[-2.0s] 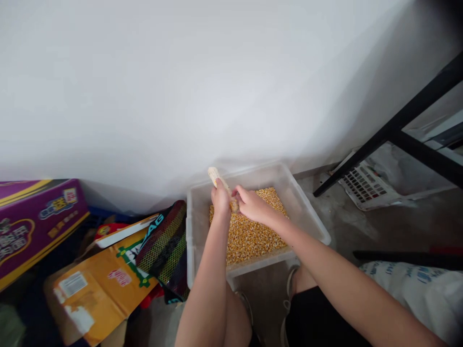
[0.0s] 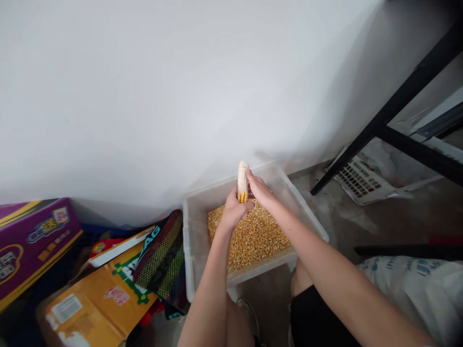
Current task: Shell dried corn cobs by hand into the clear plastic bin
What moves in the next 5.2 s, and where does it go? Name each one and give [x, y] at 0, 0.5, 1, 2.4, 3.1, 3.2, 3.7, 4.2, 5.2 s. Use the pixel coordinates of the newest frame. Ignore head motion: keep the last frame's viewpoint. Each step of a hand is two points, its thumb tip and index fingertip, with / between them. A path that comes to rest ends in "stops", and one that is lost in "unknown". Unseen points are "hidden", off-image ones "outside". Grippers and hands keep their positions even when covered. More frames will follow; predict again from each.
dried corn cob: [242, 185] [224, 190] [216, 203] [223, 206] [220, 205] [218, 205] [209, 206] stops
left hand: [253, 202]/[249, 183] [228, 186]/[227, 189] [219, 184]/[214, 189] [223, 187]/[217, 193] [218, 186]/[214, 191] [216, 186]/[212, 192] [208, 187]/[205, 195] stops
right hand: [249, 170]/[240, 183] [230, 185]/[228, 196] [219, 199]/[223, 209] [226, 195]/[231, 212] [235, 203]/[235, 211] [235, 202]/[237, 211] [215, 203]/[227, 218] [219, 202]/[226, 219] [219, 194]/[227, 210]

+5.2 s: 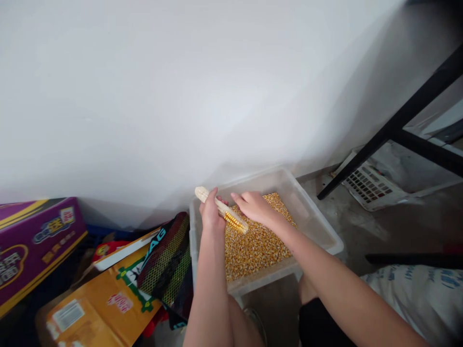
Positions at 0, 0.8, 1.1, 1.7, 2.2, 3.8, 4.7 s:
right hand: [232, 195]/[239, 212] [225, 201]/[231, 218] [225, 201]/[233, 214] [226, 200]/[234, 212] [225, 202]/[233, 214] [228, 213]/[236, 223] [237, 198]/[243, 215]

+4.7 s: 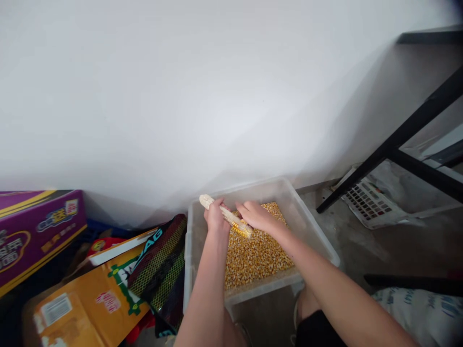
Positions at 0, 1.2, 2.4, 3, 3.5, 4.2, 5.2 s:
dried corn cob: [226, 215] [225, 212] [222, 210] [245, 196] [258, 205] [260, 210] [255, 224]
left hand: [223, 198]/[217, 203] [221, 199]/[216, 202] [218, 199]/[211, 202] [228, 197]/[225, 197] [269, 212]/[265, 209] [270, 208]/[267, 217] [267, 207]/[267, 216]
right hand: [236, 203]/[240, 221] [233, 206]/[239, 216] [236, 207]/[238, 217] [258, 188]/[259, 189] [259, 201]/[260, 198] [270, 190]/[267, 203] [262, 193]/[263, 205]

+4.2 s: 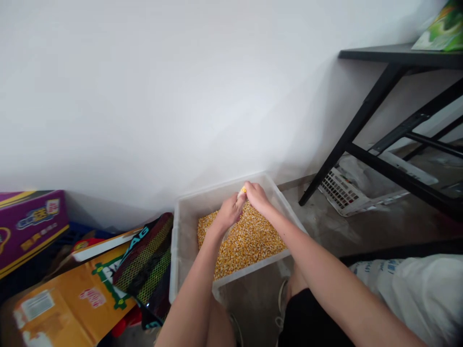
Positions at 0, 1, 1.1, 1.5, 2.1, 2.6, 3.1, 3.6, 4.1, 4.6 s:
dried corn cob: [238, 200] [233, 213] [233, 213] [232, 213] [227, 214] stops
left hand: [245, 196]/[244, 205] [243, 196]/[245, 205] [243, 196]/[245, 205] [243, 196]/[244, 205] [237, 192]/[238, 200] [231, 190]/[235, 201] stops
right hand: [247, 183]/[245, 194] [241, 185]/[242, 196] [241, 185]/[242, 196] [240, 186]/[241, 198] [237, 182]/[234, 192] [234, 187]/[232, 194] stops

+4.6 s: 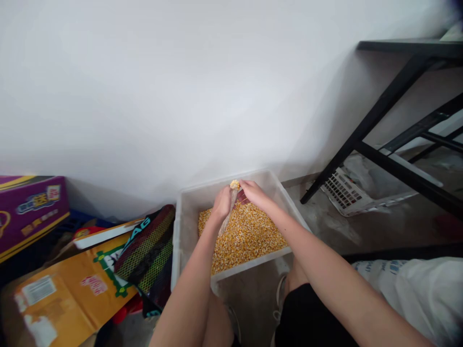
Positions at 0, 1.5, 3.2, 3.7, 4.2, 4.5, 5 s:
right hand: [239, 181]/[234, 188] [237, 181]/[235, 189] [235, 186]/[233, 191] [236, 183]/[234, 189] [236, 183]/[236, 189] [235, 189]/[236, 192] [239, 196]/[238, 195]

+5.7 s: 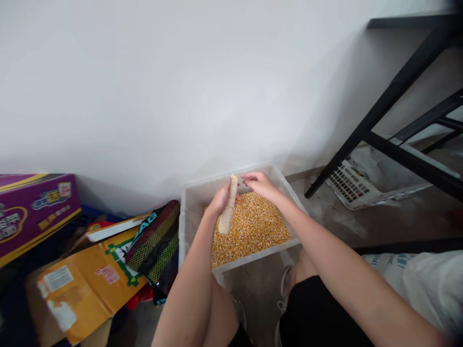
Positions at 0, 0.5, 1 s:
dried corn cob: [229, 205] [229, 209] [238, 198]
left hand: [230, 177]/[240, 185] [235, 178]/[246, 191] [249, 199]/[247, 200]
right hand: [246, 183]/[241, 178] [237, 182]/[235, 181] [247, 171]/[251, 177]

